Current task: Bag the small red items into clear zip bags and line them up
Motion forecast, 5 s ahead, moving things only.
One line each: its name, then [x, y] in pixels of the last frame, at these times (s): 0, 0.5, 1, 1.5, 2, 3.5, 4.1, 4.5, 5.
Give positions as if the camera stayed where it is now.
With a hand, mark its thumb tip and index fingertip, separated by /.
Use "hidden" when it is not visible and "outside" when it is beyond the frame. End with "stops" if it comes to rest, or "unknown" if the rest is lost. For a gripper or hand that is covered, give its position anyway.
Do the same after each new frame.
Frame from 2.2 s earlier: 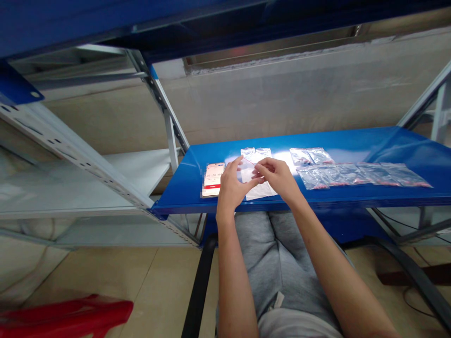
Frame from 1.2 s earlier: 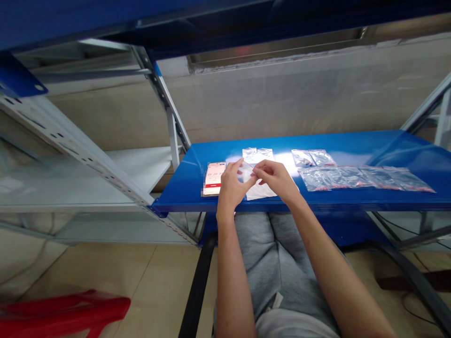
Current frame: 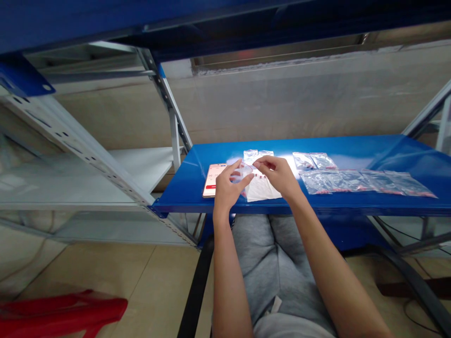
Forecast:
clear zip bag: [244, 174] [245, 175] [246, 175] [246, 175] [244, 176] [248, 176] [262, 181] stops
left hand: [253, 174]/[245, 160] [257, 176]/[251, 162] [258, 177]/[252, 162] [258, 177]/[253, 163] [252, 177]/[246, 163] [256, 178]/[253, 163] [256, 165]/[256, 163] [262, 167]/[261, 169] [257, 166]/[257, 168]
right hand: [255, 164]/[253, 167] [253, 169]/[252, 174] [256, 171]/[259, 181] [256, 172]/[260, 185] [266, 170]/[262, 170] [254, 174]/[256, 182] [270, 168]/[273, 174] [271, 170]/[273, 173] [271, 171]/[274, 176]

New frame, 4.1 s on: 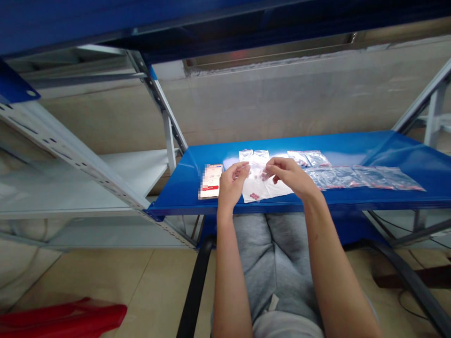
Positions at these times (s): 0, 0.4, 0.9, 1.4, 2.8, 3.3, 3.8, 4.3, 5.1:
clear zip bag: [256, 181] [259, 184] [258, 183] [262, 184] [265, 185] [266, 184] [273, 181] [309, 148] [340, 154]
left hand: [250, 166]/[250, 164] [255, 168]/[255, 170] [251, 166]/[252, 169] [257, 173]/[256, 175] [263, 173]/[265, 176] [267, 173]/[266, 178] [268, 166]/[271, 168] [306, 158]/[300, 153] [331, 156]/[332, 151]
right hand: [264, 168]/[267, 174] [264, 170]/[267, 173] [264, 171]/[268, 176] [267, 176]/[270, 180] [265, 175]/[267, 179] [265, 176]/[264, 181] [278, 176]/[274, 169] [311, 155]/[312, 153] [341, 155]/[341, 149]

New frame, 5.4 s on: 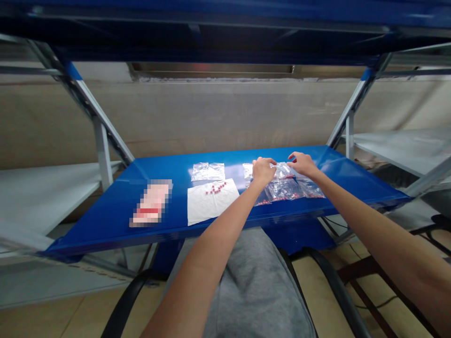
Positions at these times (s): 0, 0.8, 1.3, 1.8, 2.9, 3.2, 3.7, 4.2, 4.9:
clear zip bag: [217, 171] [217, 173] [210, 157] [199, 174] [189, 198] [191, 200] [195, 200] stops
left hand: [273, 168]/[276, 166] [210, 176]/[213, 173] [217, 162]/[208, 147] [212, 178]/[203, 161] [199, 202]/[192, 185] [202, 205]/[195, 188] [205, 207]/[200, 190] stops
right hand: [288, 163]/[289, 160] [218, 170]/[217, 166] [217, 156]/[220, 159] [200, 169]/[207, 178] [229, 185]/[225, 184] [228, 184]/[224, 183] [226, 183]/[225, 184] [206, 195]/[206, 201] [225, 187]/[222, 187]

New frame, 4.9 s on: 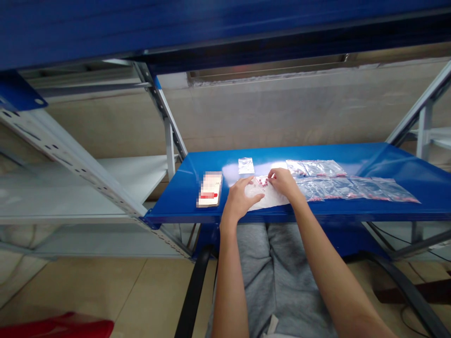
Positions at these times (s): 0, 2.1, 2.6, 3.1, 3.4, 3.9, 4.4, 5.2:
right hand: [271, 178]/[268, 179] [262, 179]/[261, 175] [271, 179]/[267, 179] [272, 176]/[269, 177] [262, 182]/[258, 185] [264, 179]/[257, 180] [268, 180]/[264, 182] [270, 179]/[268, 181]

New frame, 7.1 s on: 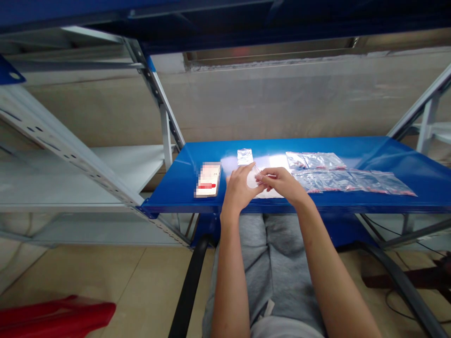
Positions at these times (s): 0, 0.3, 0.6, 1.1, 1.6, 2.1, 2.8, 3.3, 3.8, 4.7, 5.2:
left hand: [265, 184]/[258, 164] [260, 181]/[253, 166] [257, 181]/[249, 165] [255, 182]/[247, 166] [257, 183]/[250, 167] [258, 184]/[251, 166] [257, 183]/[250, 167] [258, 184]/[251, 168] [256, 182]/[251, 166] [247, 167]/[246, 171] [247, 169]/[246, 173]
right hand: [254, 177]/[258, 183] [257, 176]/[257, 182] [273, 176]/[268, 175] [270, 175]/[268, 175] [270, 167]/[271, 170] [269, 171]/[266, 171] [271, 173]/[268, 173] [258, 172]/[255, 175] [253, 179]/[254, 186] [259, 169]/[263, 172] [259, 170]/[263, 174]

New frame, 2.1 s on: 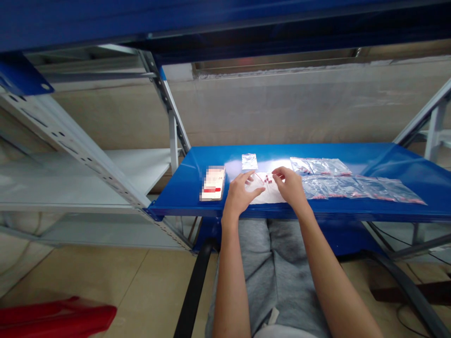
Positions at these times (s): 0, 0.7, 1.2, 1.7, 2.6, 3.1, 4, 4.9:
clear zip bag: [254, 183] [253, 184] [254, 183] [253, 183] [260, 187] [261, 188] stops
left hand: [264, 189]/[257, 171] [262, 188]/[255, 172] [264, 189]/[256, 173] [262, 187]/[256, 171] [253, 172]/[252, 176] [253, 174]/[252, 178] [258, 177]/[256, 180] [261, 176]/[259, 182]
right hand: [274, 176]/[271, 176] [276, 178]/[273, 179] [263, 177]/[260, 180] [259, 183]/[260, 191] [265, 174]/[268, 177] [265, 175]/[269, 179] [262, 177]/[265, 182] [259, 178]/[261, 185]

